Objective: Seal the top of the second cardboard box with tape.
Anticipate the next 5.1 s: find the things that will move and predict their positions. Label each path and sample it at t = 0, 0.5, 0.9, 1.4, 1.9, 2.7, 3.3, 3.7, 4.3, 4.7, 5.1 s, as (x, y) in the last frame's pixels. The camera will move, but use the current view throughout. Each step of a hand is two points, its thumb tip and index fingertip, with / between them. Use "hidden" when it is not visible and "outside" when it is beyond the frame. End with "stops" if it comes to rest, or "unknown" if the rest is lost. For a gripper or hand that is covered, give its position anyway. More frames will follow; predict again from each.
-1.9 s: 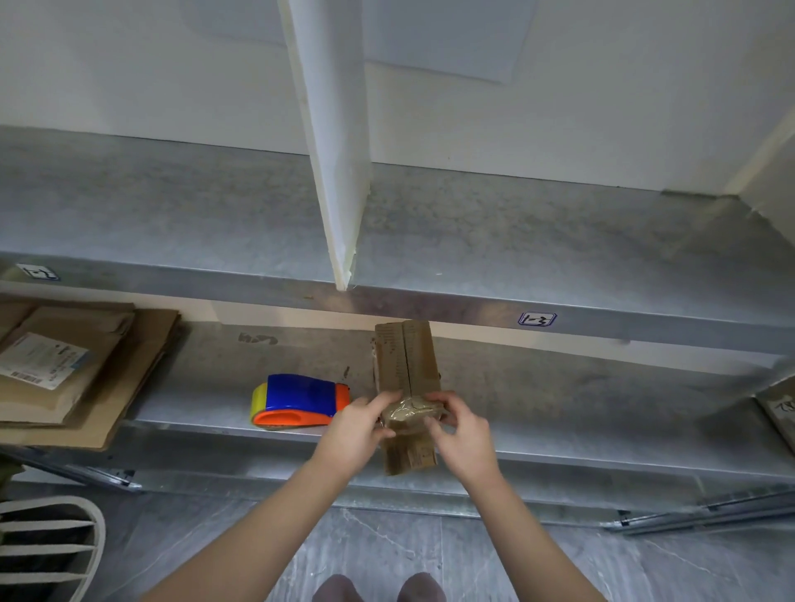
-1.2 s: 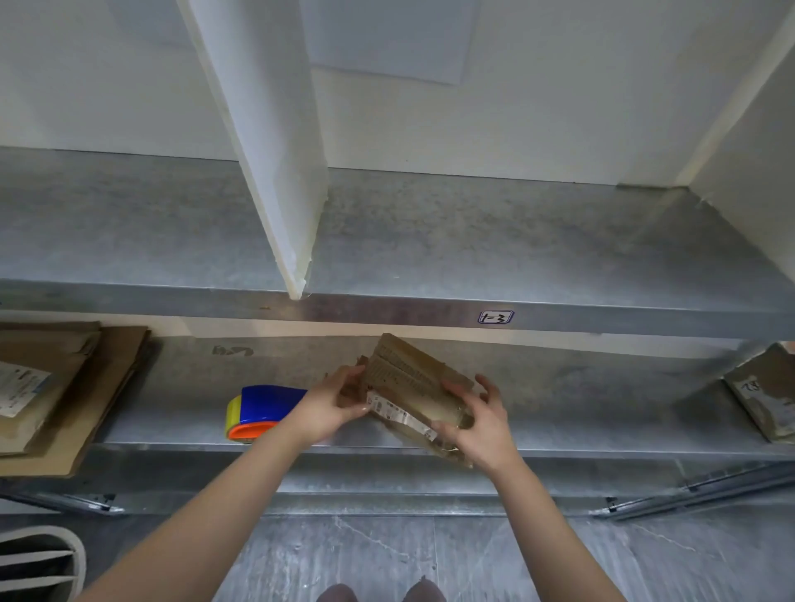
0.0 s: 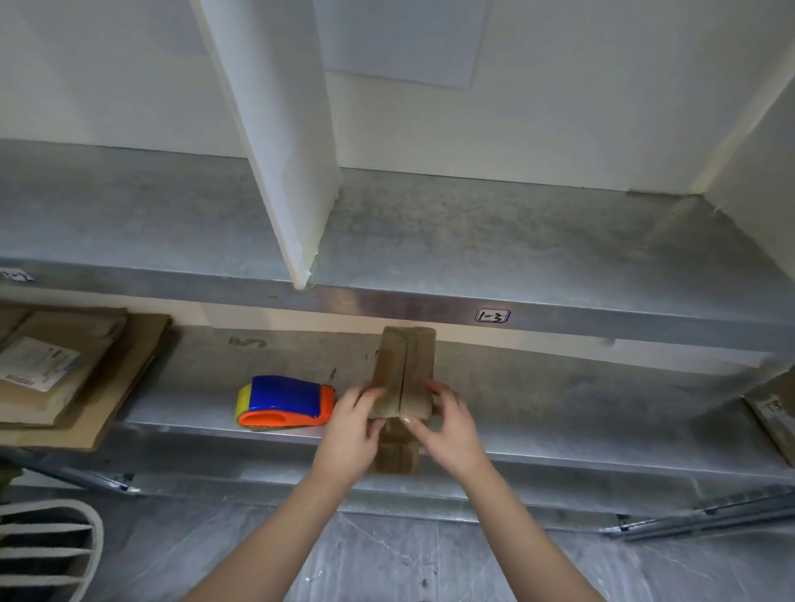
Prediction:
blue and orange tape dispenser: (286, 402) (298, 412) (270, 404) (276, 399) (274, 402) (224, 407) (227, 394) (261, 400) (366, 446) (380, 455) (311, 428)
left hand: (381, 422)/(386, 391) (306, 426)/(308, 403) (267, 422)/(275, 390) (277, 414)/(293, 379) (271, 413)/(293, 384) (220, 421)/(245, 387) (220, 399)/(250, 368) (247, 402)/(281, 368) (346, 453)/(368, 405) (357, 477)/(373, 415) (295, 451)/(312, 392)
right hand: (406, 420)/(424, 384) (391, 432)/(390, 406) (300, 420)/(304, 388) (330, 430)/(346, 398) (334, 433)/(345, 404) (325, 425)/(339, 399) (311, 409)/(318, 392) (342, 408)/(331, 417) (432, 430)/(425, 443) (447, 434)/(441, 446) (473, 410)/(469, 420)

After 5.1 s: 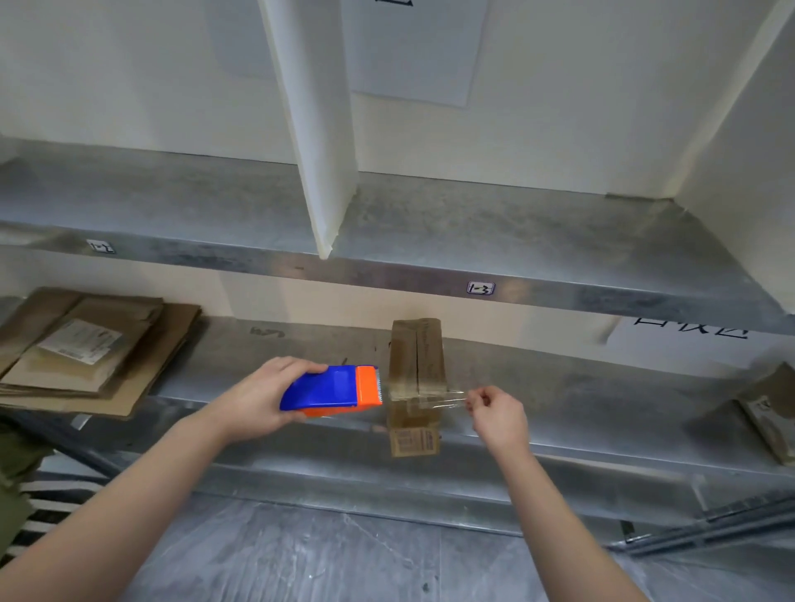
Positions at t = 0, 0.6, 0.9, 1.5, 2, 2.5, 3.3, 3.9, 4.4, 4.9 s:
blue and orange tape dispenser: (325, 389) (341, 387) (344, 383) (322, 387) (344, 393) (350, 392) (333, 388) (319, 389) stops
left hand: (310, 414)/(327, 364) (327, 405)/(343, 362) (334, 400)/(349, 359) (308, 414)/(325, 365) (332, 403)/(353, 365) (337, 406)/(355, 366) (323, 408)/(331, 370) (393, 410)/(395, 366) (406, 408)/(403, 379) (388, 409)/(401, 380)
right hand: (470, 392)/(466, 401) (452, 391)/(450, 396) (453, 411)/(452, 387) (422, 390)/(428, 371) (420, 389)/(428, 370) (420, 387)/(427, 368) (420, 386)/(428, 367) (424, 404)/(434, 369) (431, 407)/(438, 385) (445, 408)/(438, 383)

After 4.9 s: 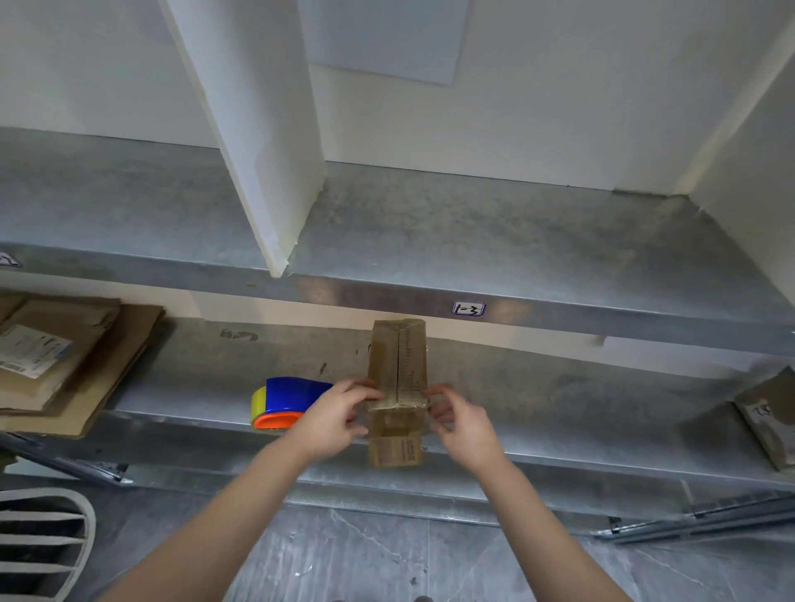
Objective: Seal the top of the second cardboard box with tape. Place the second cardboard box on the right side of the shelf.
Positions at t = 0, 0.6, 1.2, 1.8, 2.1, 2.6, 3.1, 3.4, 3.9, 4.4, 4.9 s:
narrow brown cardboard box: (397, 384) (400, 383) (406, 406) (419, 376) (414, 366) (414, 378) (413, 378) (408, 380) (440, 381) (664, 420) (793, 437)
left hand: (368, 425)/(382, 393) (382, 412)/(381, 380) (396, 411)/(375, 365) (402, 361)/(389, 344) (407, 402)/(380, 346) (413, 444)/(394, 391) (382, 437)/(381, 378) (362, 428)/(364, 376) (376, 426)/(385, 375) (581, 457)/(591, 408) (774, 494)/(754, 435)
right hand: (430, 423)/(423, 395) (416, 414)/(421, 390) (422, 402)/(431, 388) (438, 370)/(456, 356) (428, 409)/(451, 365) (414, 443)/(433, 408) (407, 439)/(442, 398) (413, 440)/(441, 406) (432, 433)/(466, 402) (671, 489)/(701, 453) outside

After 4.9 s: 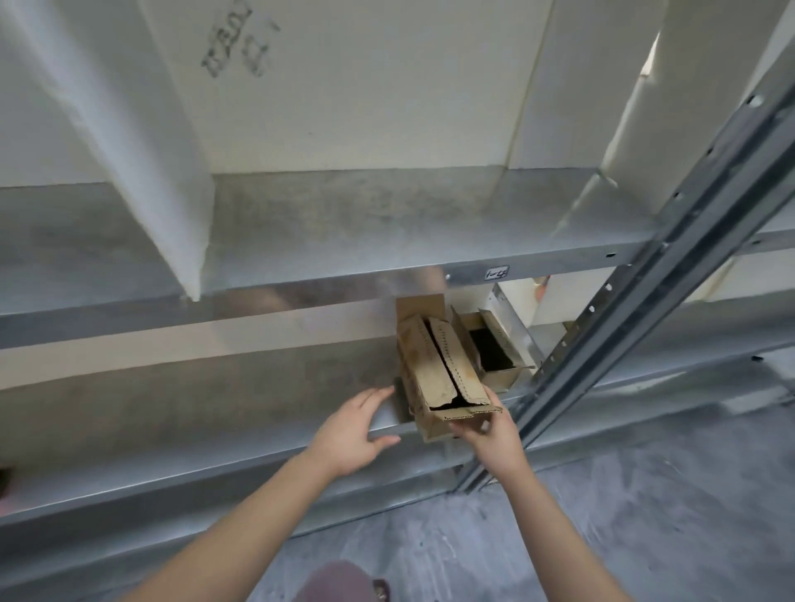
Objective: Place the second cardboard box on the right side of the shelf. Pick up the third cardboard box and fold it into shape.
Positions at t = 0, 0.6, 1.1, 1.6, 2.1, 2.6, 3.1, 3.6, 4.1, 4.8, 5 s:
narrow brown cardboard box: (441, 369) (455, 356) stops
cardboard box with white and blue label: outside outside outside outside outside outside outside outside outside (7, 435) (77, 424)
left hand: (399, 430)/(392, 380) (454, 406)/(437, 367) (384, 469)/(388, 424) outside/(6, 543) outside outside outside outside outside outside outside
right hand: (445, 427)/(466, 386) (471, 395)/(496, 376) (435, 458)/(450, 426) (55, 588)/(86, 523) outside outside outside outside outside (4, 498)/(65, 428) (66, 483)/(133, 411)

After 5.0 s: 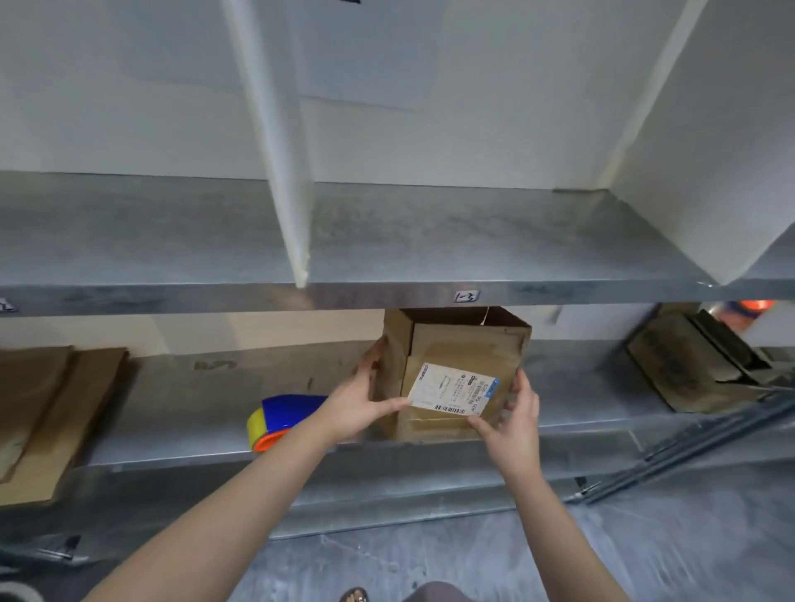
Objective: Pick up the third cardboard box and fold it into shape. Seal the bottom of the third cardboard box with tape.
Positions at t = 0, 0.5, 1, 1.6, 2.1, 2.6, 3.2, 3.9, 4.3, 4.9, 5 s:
blue and orange tape dispenser: (286, 420) (286, 420) (286, 420) (286, 420) (286, 420) (286, 420) (286, 420) (304, 418) (307, 417) (288, 423) (287, 426)
cardboard box with white and blue label: (450, 375) (462, 381) (444, 382) (452, 403) (444, 401) (437, 390) (433, 388) (449, 393) stops
left hand: (412, 398)/(383, 336) (427, 390)/(398, 345) (429, 381)/(403, 342) (446, 405)/(424, 369) (426, 392)/(412, 359) (421, 376)/(412, 351) (405, 387)/(389, 361) (290, 460)/(294, 410) (298, 427)/(304, 389) (280, 438)/(285, 400) (279, 441)/(282, 403)
right hand: (466, 418)/(515, 369) (497, 394)/(513, 358) (486, 375)/(506, 347) (493, 396)/(494, 366) (484, 388)/(486, 360) (474, 370)/(477, 349) (460, 371)/(451, 348) (345, 443)/(344, 411) (355, 421)/(362, 392) (346, 430)/(346, 401) (344, 429)/(346, 400)

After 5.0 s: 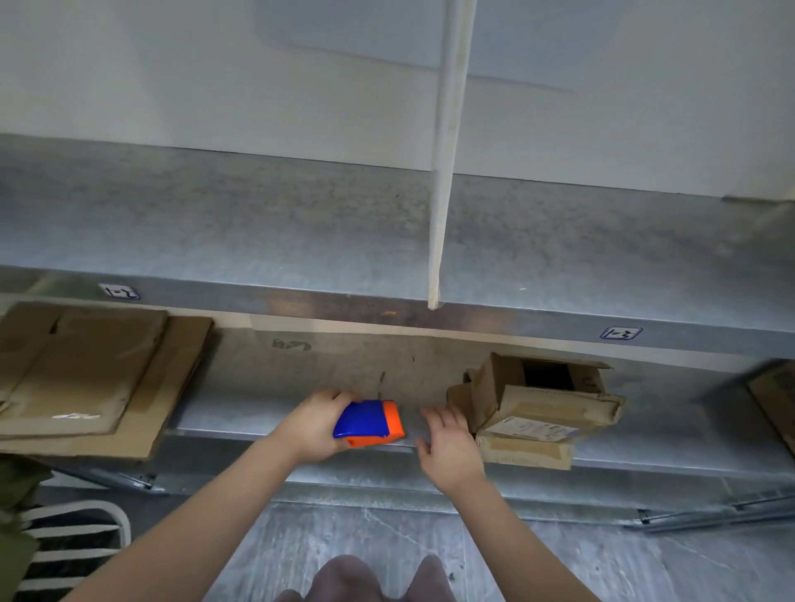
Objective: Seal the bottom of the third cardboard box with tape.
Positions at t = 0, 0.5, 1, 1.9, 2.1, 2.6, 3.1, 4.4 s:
blue and orange tape dispenser: (363, 422) (367, 431) (361, 401) (532, 385) (534, 378) (518, 359) (507, 377) (516, 371)
left hand: (358, 439)/(361, 399) (352, 451)/(371, 405) (329, 404)/(362, 373) (524, 423)/(514, 351) (521, 406)/(518, 337) (505, 375)/(513, 346) (500, 394)/(505, 350) (508, 391)/(516, 342)
right hand: (421, 435)/(424, 402) (421, 426)/(425, 397) (418, 403)/(415, 373) (677, 403)/(673, 409) (680, 396)/(671, 399) (638, 385)/(637, 392) (623, 390)/(616, 394) (585, 433)/(590, 389)

